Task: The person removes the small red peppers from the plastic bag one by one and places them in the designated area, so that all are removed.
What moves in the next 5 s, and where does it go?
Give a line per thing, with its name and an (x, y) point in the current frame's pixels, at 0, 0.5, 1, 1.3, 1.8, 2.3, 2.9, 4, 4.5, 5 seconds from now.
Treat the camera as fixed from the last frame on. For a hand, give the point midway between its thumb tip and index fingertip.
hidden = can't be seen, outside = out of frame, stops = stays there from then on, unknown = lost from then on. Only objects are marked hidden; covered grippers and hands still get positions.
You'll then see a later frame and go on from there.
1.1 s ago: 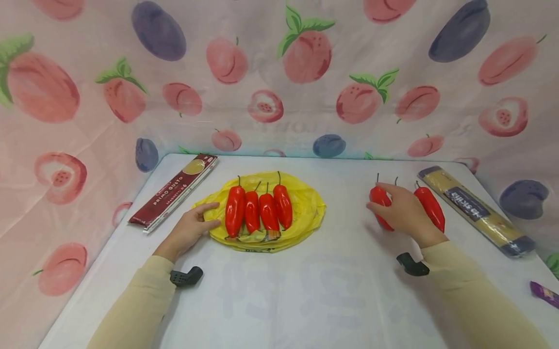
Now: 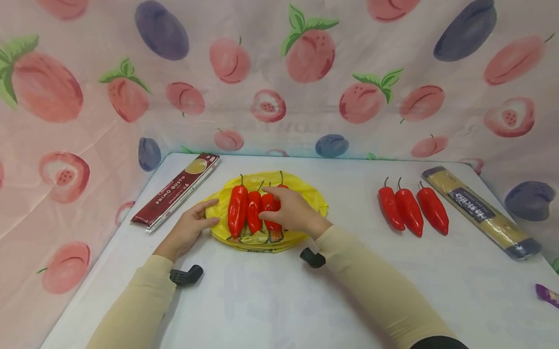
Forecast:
small red pepper: (238, 207) (238, 207) (238, 207) (236, 208) (235, 207) (238, 205) (237, 210) (272, 184) (309, 183) (340, 188)
right hand: (262, 202) (242, 205) (237, 205) (233, 204) (231, 207) (236, 205) (238, 203) (271, 183) (307, 179) (339, 185)

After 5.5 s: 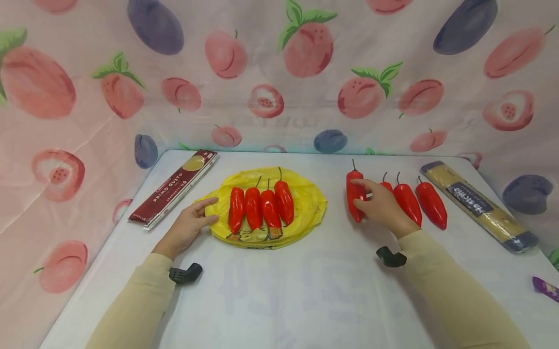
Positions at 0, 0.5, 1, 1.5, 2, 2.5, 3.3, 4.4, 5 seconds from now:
small red pepper: (355, 196) (362, 203) (358, 206) (356, 204) (360, 204) (362, 202) (366, 199) stops
right hand: (354, 191) (360, 197) (358, 201) (357, 200) (358, 189) (337, 186) (288, 192) (283, 200) (281, 200)

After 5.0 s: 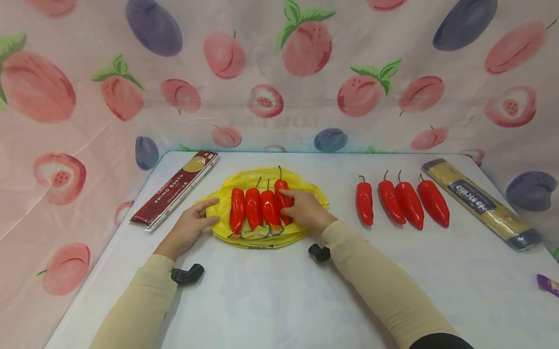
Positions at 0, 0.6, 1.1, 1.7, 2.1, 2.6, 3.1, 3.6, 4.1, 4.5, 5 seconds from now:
small red pepper: (283, 201) (282, 198) (290, 190) (322, 190) (337, 192) (342, 196) (339, 198) stops
right hand: (282, 200) (283, 196) (293, 189) (324, 190) (339, 191) (345, 195) (341, 197) (338, 199) (340, 197) (322, 190) (284, 200)

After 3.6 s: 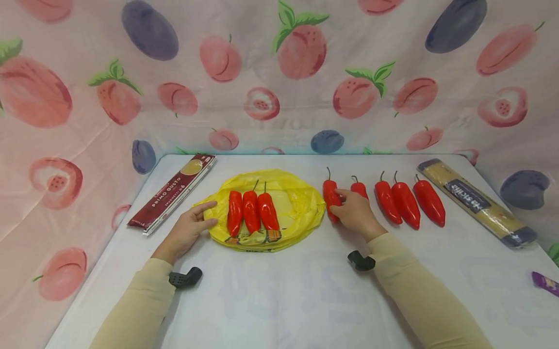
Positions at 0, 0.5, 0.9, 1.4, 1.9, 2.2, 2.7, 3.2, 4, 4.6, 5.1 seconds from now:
small red pepper: (267, 213) (267, 213) (267, 213) (267, 213) (267, 213) (266, 210) (266, 208) (267, 208) (287, 192) (324, 200) (351, 218)
right hand: (335, 200) (337, 197) (319, 192) (282, 201) (269, 210) (266, 211) (264, 211) (264, 210) (287, 190) (324, 198) (350, 215)

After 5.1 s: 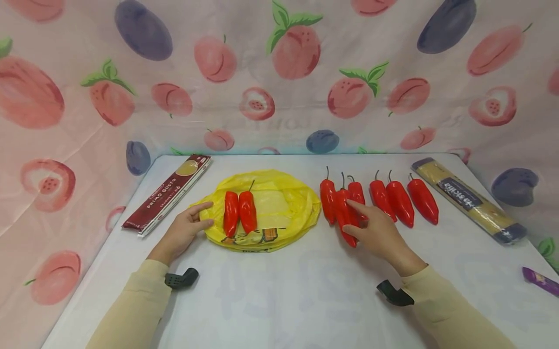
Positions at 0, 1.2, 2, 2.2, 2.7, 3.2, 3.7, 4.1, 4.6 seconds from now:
small red pepper: (346, 217) (352, 236) (344, 231) stops
small red pepper: (247, 211) (247, 211) (247, 211) (247, 211) (247, 211) (247, 211) (246, 211) (247, 210) (257, 202)
right hand: (346, 214) (352, 233) (346, 220) (328, 213) (272, 207) (253, 209) (246, 208) (245, 208) (254, 199)

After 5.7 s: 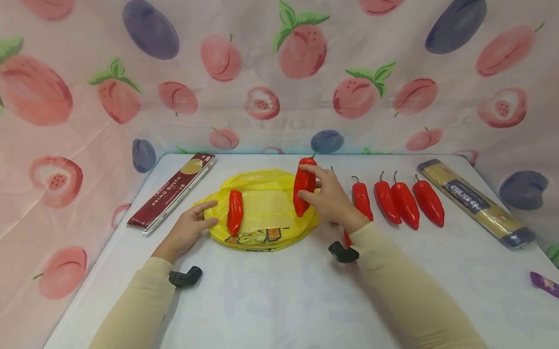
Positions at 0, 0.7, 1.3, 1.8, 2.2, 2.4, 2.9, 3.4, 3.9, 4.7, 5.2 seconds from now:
small red pepper: (304, 186) (343, 193) (375, 217) (390, 236) (392, 246) (392, 246) (391, 245) stops
right hand: (300, 179) (343, 189) (374, 211) (389, 230) (390, 239) (391, 239) (391, 239) (393, 237) (382, 221) (286, 204) (250, 202)

